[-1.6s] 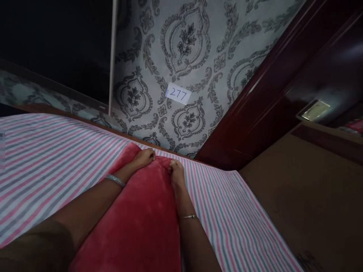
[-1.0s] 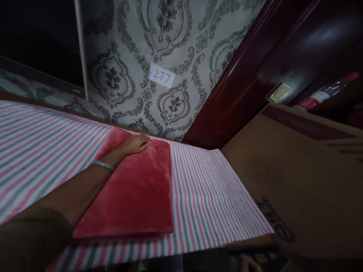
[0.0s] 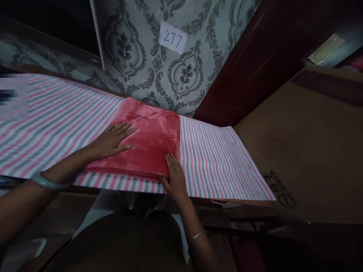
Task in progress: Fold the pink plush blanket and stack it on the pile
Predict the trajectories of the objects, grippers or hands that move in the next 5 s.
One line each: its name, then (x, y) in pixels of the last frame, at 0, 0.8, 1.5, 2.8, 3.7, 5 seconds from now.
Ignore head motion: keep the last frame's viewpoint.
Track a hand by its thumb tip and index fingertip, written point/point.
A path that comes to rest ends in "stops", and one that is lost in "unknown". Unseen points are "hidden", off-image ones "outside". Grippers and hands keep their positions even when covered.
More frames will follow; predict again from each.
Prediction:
left hand: (132, 145)/(135, 130) (131, 145)/(135, 129) (132, 147)/(135, 129) (135, 173)/(145, 154) (138, 177)/(146, 155) (158, 175)/(159, 178)
right hand: (159, 173)/(165, 154) (164, 172)/(159, 171) (190, 198)/(186, 187) (168, 195)/(163, 198) (167, 181)/(163, 183) (153, 217)/(152, 226)

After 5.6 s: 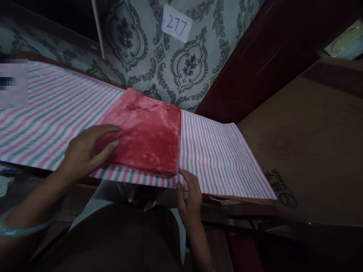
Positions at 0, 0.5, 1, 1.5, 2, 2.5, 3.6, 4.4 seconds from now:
pink plush blanket: (142, 134) (144, 131) (141, 133) (141, 133) (141, 134) (138, 136) (130, 141) (135, 142)
left hand: (117, 142)/(120, 132) (114, 142)/(116, 127) (98, 137)/(92, 127) (100, 139)/(96, 125) (100, 139)/(96, 126) (99, 139)/(96, 126) (76, 135)/(76, 121) (130, 129)/(137, 119)
right hand: (180, 184)/(178, 169) (144, 171)/(147, 152) (162, 175)/(161, 161) (160, 174)/(152, 163) (143, 173)/(140, 170) (148, 175)/(143, 173) (169, 166)/(175, 150) (122, 163)/(116, 151)

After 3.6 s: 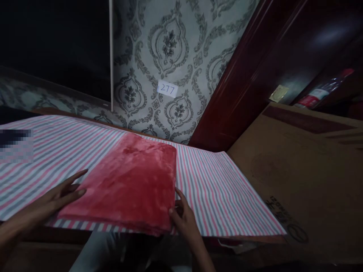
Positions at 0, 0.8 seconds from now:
left hand: (86, 180)/(85, 165) (133, 168)/(139, 158)
right hand: (171, 205)/(175, 186) (125, 206)/(120, 193)

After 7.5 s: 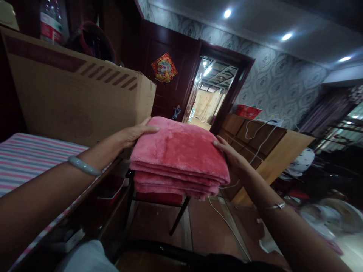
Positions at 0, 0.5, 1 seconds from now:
left hand: (161, 129)/(162, 119) (159, 132)/(153, 119) (178, 146)/(172, 130)
right hand: (212, 141)/(210, 135) (206, 140)/(213, 128) (184, 138)/(187, 131)

